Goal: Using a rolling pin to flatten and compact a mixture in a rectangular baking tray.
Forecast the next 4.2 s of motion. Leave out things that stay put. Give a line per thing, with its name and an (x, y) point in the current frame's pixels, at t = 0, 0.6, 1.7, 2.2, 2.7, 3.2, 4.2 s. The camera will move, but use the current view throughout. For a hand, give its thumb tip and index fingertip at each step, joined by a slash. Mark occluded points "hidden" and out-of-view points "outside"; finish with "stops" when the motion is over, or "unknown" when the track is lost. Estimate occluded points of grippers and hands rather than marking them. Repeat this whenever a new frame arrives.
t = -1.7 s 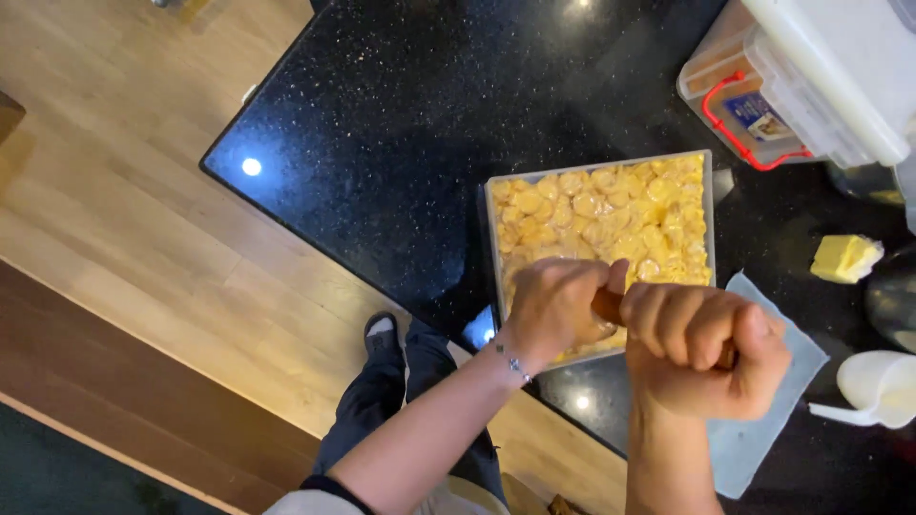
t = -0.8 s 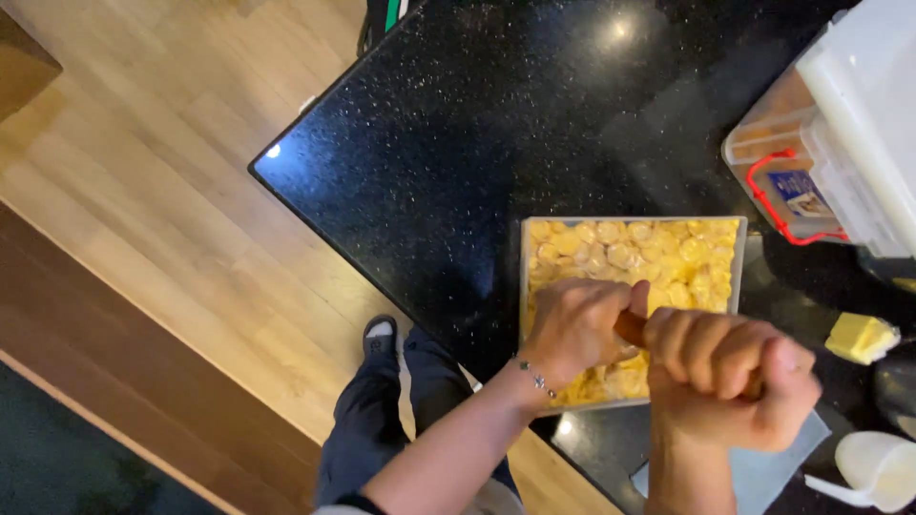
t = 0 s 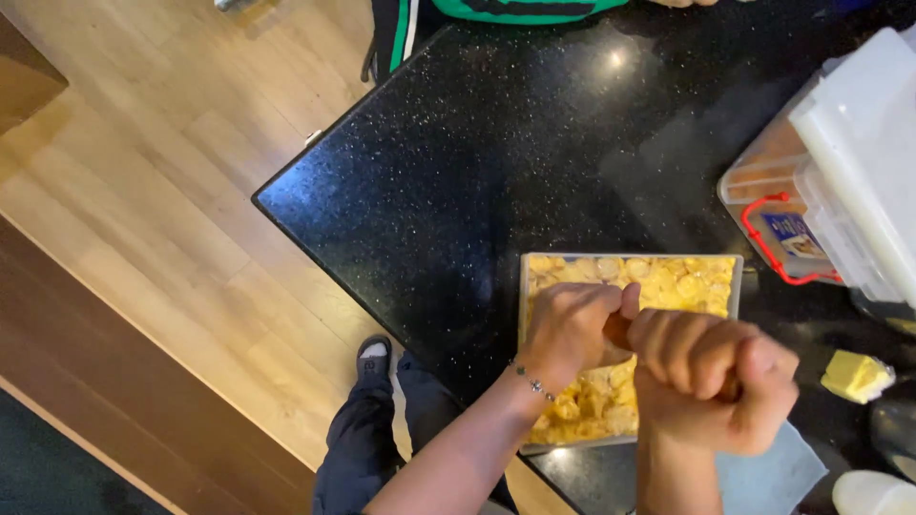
wooden rolling pin: (618, 330) (627, 312) (638, 361) (680, 376) (641, 375) (631, 395) (644, 422)
left hand: (639, 303)/(610, 326) (639, 290)/(627, 298) (654, 335)/(642, 336) (690, 352)/(671, 350) (660, 335)/(648, 351) (650, 355)/(629, 378) (662, 380)/(644, 394)
right hand: (752, 353)/(710, 399) (777, 332)/(738, 379) (765, 400)/(730, 438) (847, 434)/(796, 467) (781, 415)/(748, 452) (765, 460)/(734, 487) (780, 512)/outside

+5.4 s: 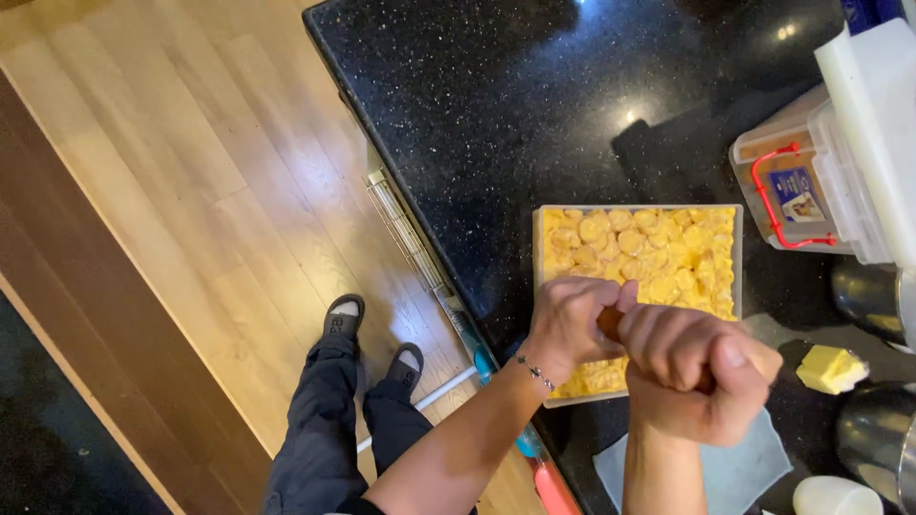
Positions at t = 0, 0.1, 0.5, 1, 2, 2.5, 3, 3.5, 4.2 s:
wooden rolling pin: (611, 323) (618, 308) (650, 346) (646, 345) (646, 352) (671, 387) (627, 388) (628, 410) (637, 432)
left hand: (642, 301)/(605, 319) (645, 311)/(614, 311) (652, 314)/(636, 332) (640, 330)/(642, 327) (655, 329)/(629, 342) (676, 348)/(650, 360) (644, 353)/(612, 378) (642, 373)/(621, 394) (646, 389)/(615, 419)
right hand: (733, 342)/(698, 390) (746, 336)/(708, 381) (794, 373)/(752, 413) (787, 398)/(743, 427) (777, 380)/(745, 422) (829, 449)/(781, 478) (747, 434)/(715, 470) (751, 458)/(720, 493) (768, 495)/outside

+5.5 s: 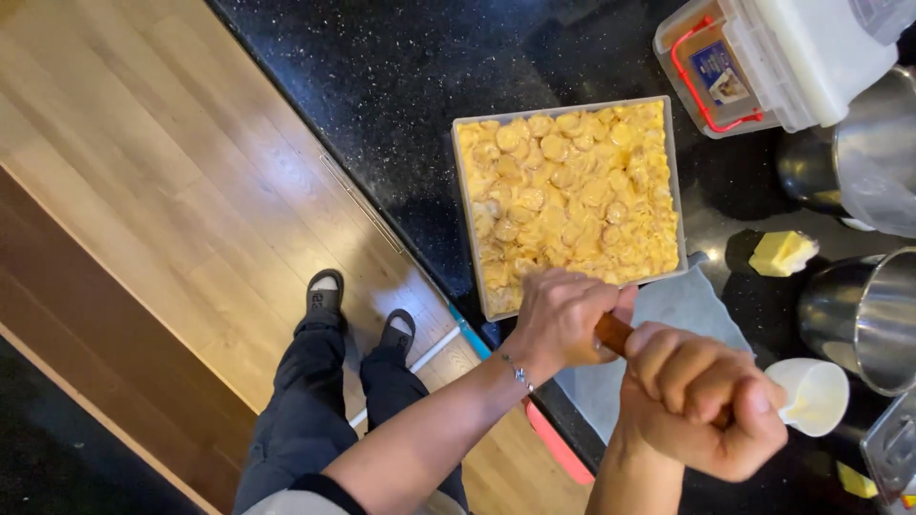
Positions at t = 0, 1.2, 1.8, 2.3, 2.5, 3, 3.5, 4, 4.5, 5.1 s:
wooden rolling pin: (614, 333) (429, 265) (639, 292) (679, 296) (629, 262) (655, 261) (627, 266) (610, 289) (607, 257) (594, 304)
rectangular baking tray of yellow mixture: (570, 205) (546, 188) (543, 179) stops
left hand: (623, 293)/(601, 323) (433, 286)/(405, 317) (624, 309)/(616, 296) (654, 307)/(655, 297) (627, 260)/(611, 269) (645, 264)/(627, 265) (625, 272)/(609, 276) (616, 285)/(592, 294) (624, 253)/(590, 274) (618, 298)/(584, 315)
right hand: (735, 385)/(694, 413) (677, 229)/(649, 219) (781, 319)/(707, 336) (839, 352)/(757, 363) (759, 279)/(691, 304) (802, 292)/(731, 314) (760, 279)/(688, 311) (739, 330)/(673, 346) (726, 282)/(669, 307) (710, 366)/(647, 382)

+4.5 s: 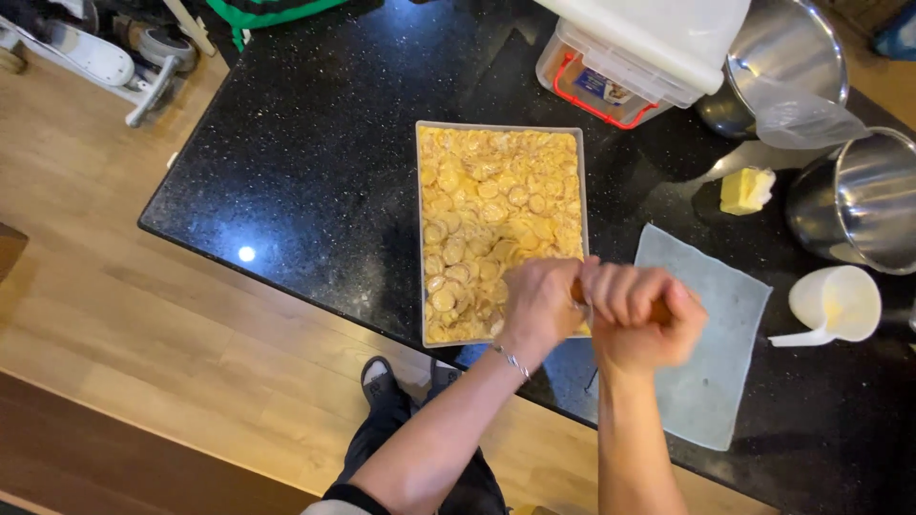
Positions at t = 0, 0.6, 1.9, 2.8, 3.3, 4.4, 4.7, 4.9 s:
wooden rolling pin: (580, 290) (584, 342) (533, 325) (574, 329) (557, 308) (463, 336) (602, 373) (571, 348)
left hand: (598, 269)/(578, 299) (608, 316)/(587, 341) (576, 301)/(536, 333) (609, 301)/(570, 333) (587, 285)/(554, 317) (486, 350)/(475, 352) (607, 360)/(577, 372) (595, 323)/(562, 353)
right hand: (673, 293)/(641, 326) (680, 385)/(645, 408) (606, 364)/(584, 387) (646, 358)/(619, 384) (633, 332)/(605, 360) (616, 276)/(626, 243) (745, 389)/(683, 435) (671, 357)/(648, 407)

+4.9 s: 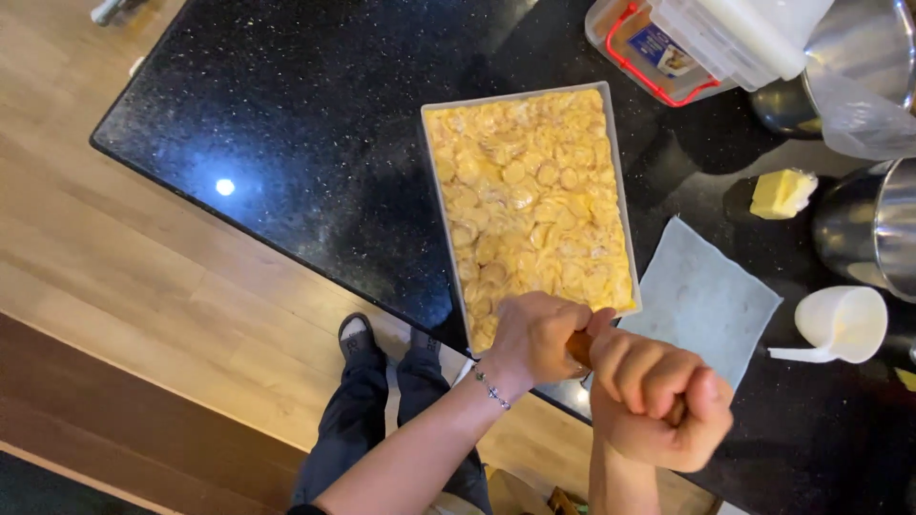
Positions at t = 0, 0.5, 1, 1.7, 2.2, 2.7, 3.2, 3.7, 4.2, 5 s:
wooden rolling pin: (581, 348) (585, 358) (540, 317) (513, 360) (556, 379) (537, 376) (513, 313) (570, 289) (527, 271) (517, 240)
left hand: (607, 322)/(565, 348) (610, 318)/(576, 348) (563, 290)/(539, 332) (546, 319)/(527, 359) (582, 337)/(558, 367) (563, 330)/(541, 367) (541, 275)/(519, 314) (581, 284)/(577, 284) (554, 245)/(535, 282) (546, 210)/(529, 250)
right hand: (706, 380)/(664, 426) (735, 406)/(683, 435) (642, 348)/(610, 389) (573, 407)/(560, 438) (678, 430)/(639, 462) (634, 422)/(611, 451) (588, 341)/(568, 378) (719, 317)/(665, 349) (631, 286)/(604, 326) (611, 243)/(594, 288)

